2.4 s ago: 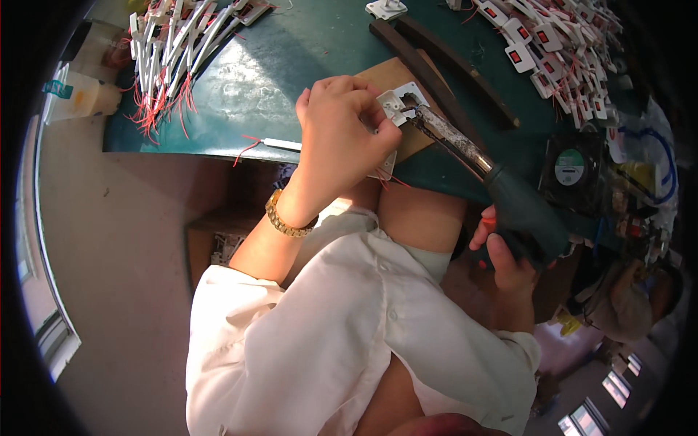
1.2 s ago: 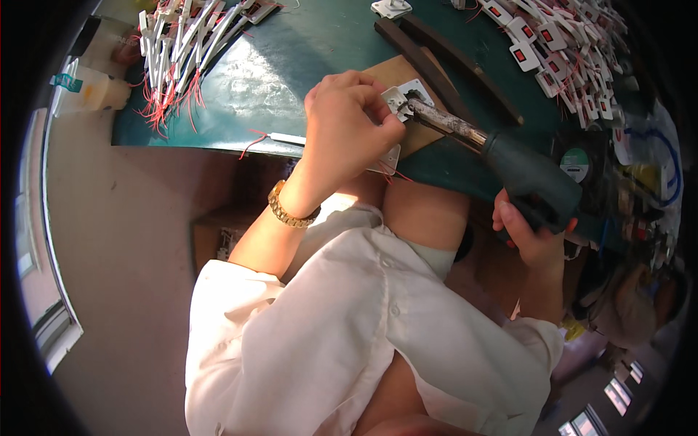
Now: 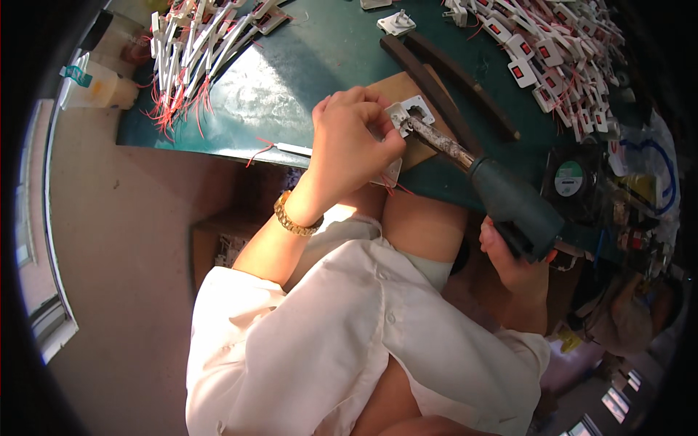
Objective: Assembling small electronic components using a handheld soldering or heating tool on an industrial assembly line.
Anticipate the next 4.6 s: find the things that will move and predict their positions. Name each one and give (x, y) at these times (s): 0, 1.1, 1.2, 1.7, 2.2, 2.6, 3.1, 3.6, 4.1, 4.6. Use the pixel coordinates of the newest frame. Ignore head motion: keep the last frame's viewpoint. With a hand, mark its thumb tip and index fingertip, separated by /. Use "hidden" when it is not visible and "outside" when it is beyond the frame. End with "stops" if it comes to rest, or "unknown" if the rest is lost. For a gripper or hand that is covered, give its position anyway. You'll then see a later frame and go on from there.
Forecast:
dark green soldering gun: (499, 190) (536, 173) (539, 177) (542, 195) (545, 207) (542, 209) (538, 212) (529, 205) (492, 198) (480, 192)
white switch housing with tube and red wires: (387, 173) (386, 172) (385, 171) (383, 161) (383, 154) (374, 158) (386, 162) (375, 158) stops
left hand: (391, 134)/(385, 136) (386, 139)/(384, 136) (375, 146)/(378, 133) (379, 158)/(382, 152) (367, 148)/(366, 145) (391, 169)/(389, 159) (381, 162)/(381, 154) (372, 116)/(369, 112) (373, 120)/(368, 115) (377, 121)/(373, 116)
right hand: (478, 233)/(489, 213) (511, 205)/(504, 179) (513, 211)/(507, 182) (515, 225)/(512, 196) (518, 234)/(516, 205) (511, 237)/(511, 208) (506, 241)/(508, 211) (495, 239)/(497, 207) (459, 234)/(465, 211) (457, 230)/(463, 214)

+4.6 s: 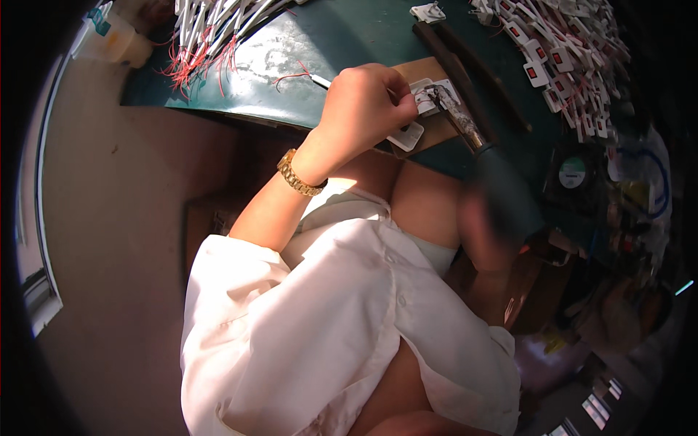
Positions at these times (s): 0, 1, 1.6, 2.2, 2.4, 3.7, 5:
dark green soldering gun: (496, 174) (484, 173) (489, 175) (486, 172) (485, 173) (562, 165) (565, 163)
right hand: (473, 209)/(479, 194) (463, 207)/(474, 194) (461, 211)/(475, 196) (457, 209)/(479, 194) (459, 206)/(476, 193) (541, 186)/(540, 159) (543, 185)/(536, 155)

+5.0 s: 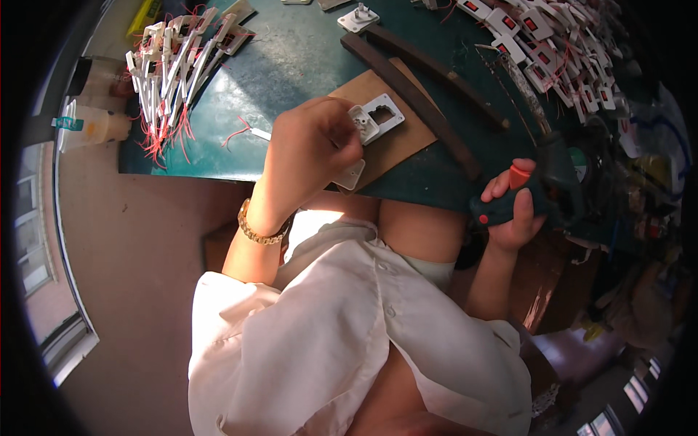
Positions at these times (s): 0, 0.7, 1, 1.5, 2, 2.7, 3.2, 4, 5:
dark green soldering gun: (556, 161) (557, 167) (559, 175) (509, 205) (494, 199) (484, 191) (483, 188) (477, 185) (563, 152)
right hand: (528, 195)/(519, 156) (526, 200)/(520, 162) (529, 213)/(519, 173) (480, 258)/(484, 217) (472, 248)/(477, 227) (468, 242)/(476, 226) (472, 238)/(478, 224) (461, 234)/(476, 209) (536, 177)/(529, 155)

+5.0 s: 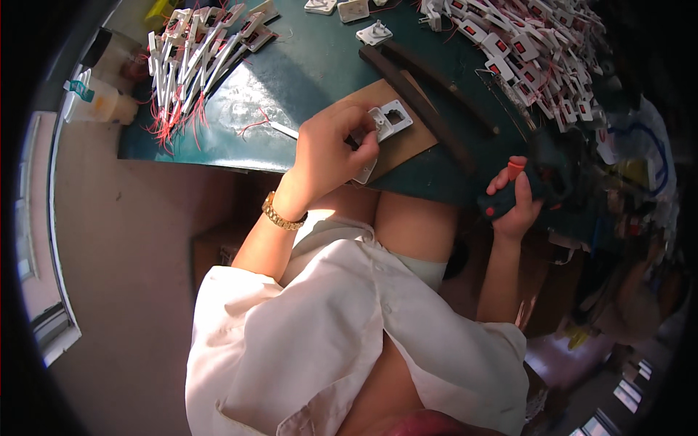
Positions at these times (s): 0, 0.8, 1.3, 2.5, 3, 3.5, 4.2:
dark green soldering gun: (545, 153) (546, 164) (547, 162) (549, 167) stops
white switch housing with tube and red wires: (364, 169) (312, 166) hidden hidden hidden hidden hidden
white plastic plug base: (377, 123) (317, 154) hidden hidden hidden hidden hidden
white plastic plug base: (374, 34) (374, 34) (374, 34) (379, 120) (382, 122) (373, 124) (373, 124)
white switch housing with tube and red wires: hidden hidden hidden hidden hidden (227, 30) (323, 140)
left hand: (371, 134)/(367, 130) (320, 175)/(316, 152) (344, 72)/(337, 52) (349, 129)/(380, 103) (346, 135)/(389, 114) (234, 55)/(231, 38) (292, 143)/(299, 131)
right hand: (523, 175)/(516, 157) (525, 184)/(517, 162) (524, 181)/(517, 161) (524, 187)/(519, 164) stops

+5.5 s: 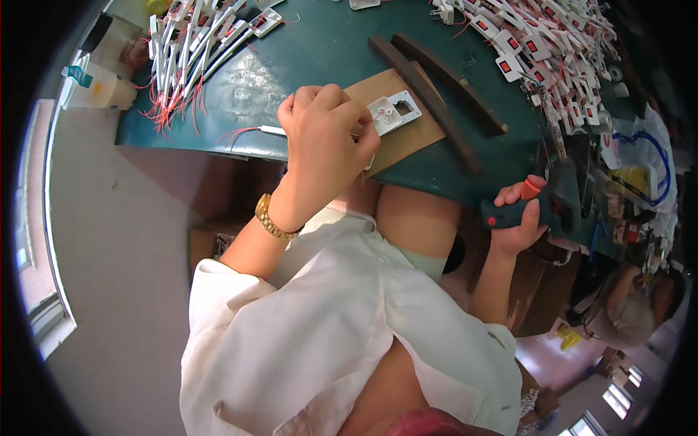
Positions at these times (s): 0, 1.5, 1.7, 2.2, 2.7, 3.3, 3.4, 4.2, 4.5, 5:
dark green soldering gun: (563, 180) (482, 191) (482, 183) (500, 179) (494, 168) (491, 169) (491, 168) (494, 162) (514, 166) (497, 163)
left hand: (362, 121)/(361, 118) (373, 132)/(367, 132) (374, 132)/(367, 131) (373, 131)/(366, 129) (371, 127)/(365, 126) stops
right hand: (534, 204)/(532, 175) (463, 227)/(467, 212) (465, 228)/(472, 210) (475, 225)/(481, 198) (474, 216)/(479, 190) (475, 217)/(478, 201) (476, 214)/(478, 201) (477, 208)/(475, 190) (489, 214)/(490, 191) (481, 206)/(477, 191)

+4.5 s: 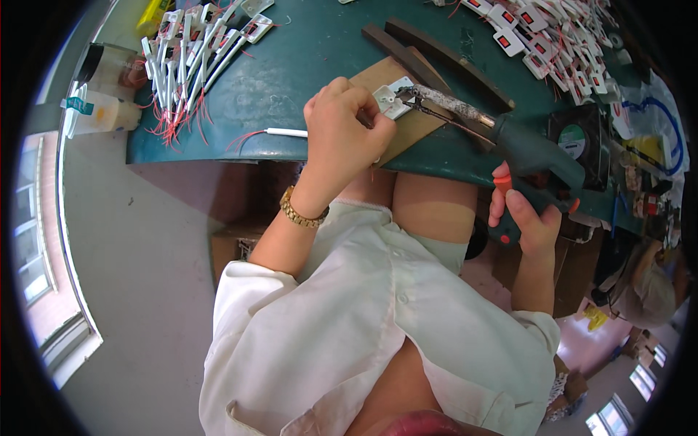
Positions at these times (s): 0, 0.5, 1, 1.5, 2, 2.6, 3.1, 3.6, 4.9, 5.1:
dark green soldering gun: (523, 142) (507, 139) (502, 140) (530, 147) (523, 138) (531, 145) (548, 156) (550, 162) (549, 170) (545, 169)
white switch housing with tube and red wires: (298, 133) (297, 134) (297, 134) (298, 133) (299, 133) (301, 135) (363, 143) (363, 141) (363, 132) (366, 135)
left hand: (373, 116)/(368, 115) (373, 116)/(368, 118) (373, 117)/(369, 117) (375, 116)/(370, 116) (381, 120)/(374, 119) (377, 116)/(372, 115) (358, 141)/(369, 131) (366, 165)/(368, 158) (368, 100)/(364, 92) (370, 102)/(368, 95)
right hand: (504, 193)/(502, 170) (495, 186)/(490, 170) (490, 190)/(487, 171) (505, 193)/(500, 164) (499, 184)/(496, 154) (504, 186)/(501, 157) (520, 193)/(518, 164) (522, 196)/(522, 167) (518, 203)/(518, 174) (515, 204)/(514, 175)

